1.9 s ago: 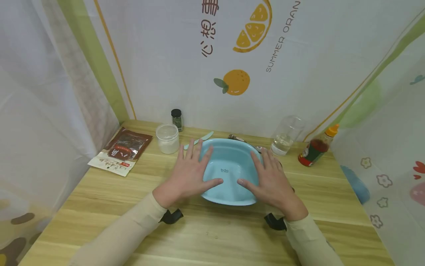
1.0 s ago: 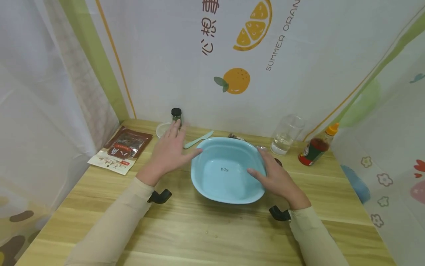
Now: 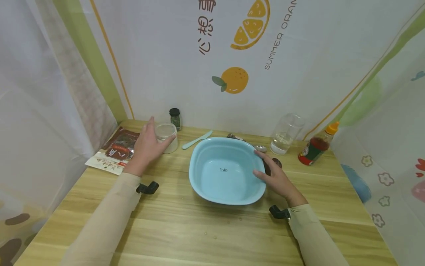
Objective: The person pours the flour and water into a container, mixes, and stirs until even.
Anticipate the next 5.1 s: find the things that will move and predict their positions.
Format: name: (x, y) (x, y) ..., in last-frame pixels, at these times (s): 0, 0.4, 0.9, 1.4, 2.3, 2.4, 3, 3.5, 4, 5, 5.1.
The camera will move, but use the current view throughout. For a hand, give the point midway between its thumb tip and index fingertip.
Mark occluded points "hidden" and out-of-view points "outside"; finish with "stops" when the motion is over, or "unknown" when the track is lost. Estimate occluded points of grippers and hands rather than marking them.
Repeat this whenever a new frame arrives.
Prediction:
clear plastic jar of flour: (167, 138) (168, 138) (169, 137) (170, 137) (187, 127) (192, 127) (209, 133) (216, 140) (219, 144) stops
left hand: (161, 125) (161, 129) (165, 135) (166, 136) (184, 130) (188, 129) (204, 136) (209, 143) (213, 147) stops

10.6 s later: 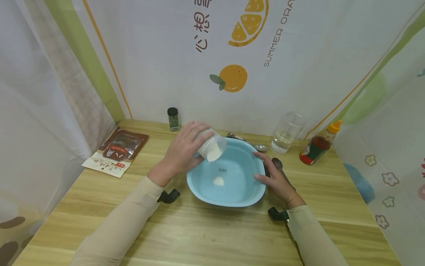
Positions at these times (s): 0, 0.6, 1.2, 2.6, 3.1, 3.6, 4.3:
clear plastic jar of flour: (211, 145) (201, 139) (181, 130) (165, 137) stops
left hand: (209, 144) (199, 139) (183, 132) (163, 134) (162, 135) (160, 133) (157, 124)

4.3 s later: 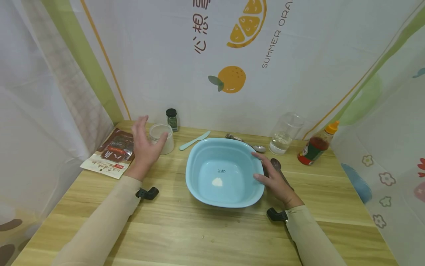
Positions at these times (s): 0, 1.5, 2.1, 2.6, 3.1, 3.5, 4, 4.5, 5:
left hand: (156, 125) (196, 158) (198, 161) stops
right hand: (254, 163) (268, 155) (287, 145) (289, 136) (286, 131) (283, 132) (283, 131) (281, 130) (276, 138)

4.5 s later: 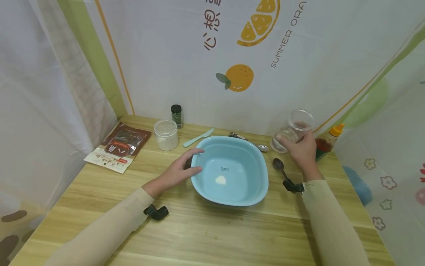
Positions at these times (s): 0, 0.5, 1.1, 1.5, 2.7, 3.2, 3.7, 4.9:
tall clear drinking glass: (293, 131) (287, 136) (280, 144) (274, 148) (271, 151) stops
right hand: (286, 131) (282, 138) (280, 145) (279, 149) stops

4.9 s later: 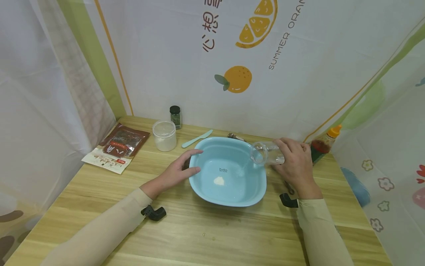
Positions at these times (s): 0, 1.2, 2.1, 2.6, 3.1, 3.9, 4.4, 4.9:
tall clear drinking glass: (268, 153) (268, 153) (268, 153) (268, 153) (268, 153) (280, 146) (293, 137) (292, 134)
right hand: (274, 151) (274, 151) (274, 152) (274, 152) (274, 152) (280, 147) (289, 137) (288, 133)

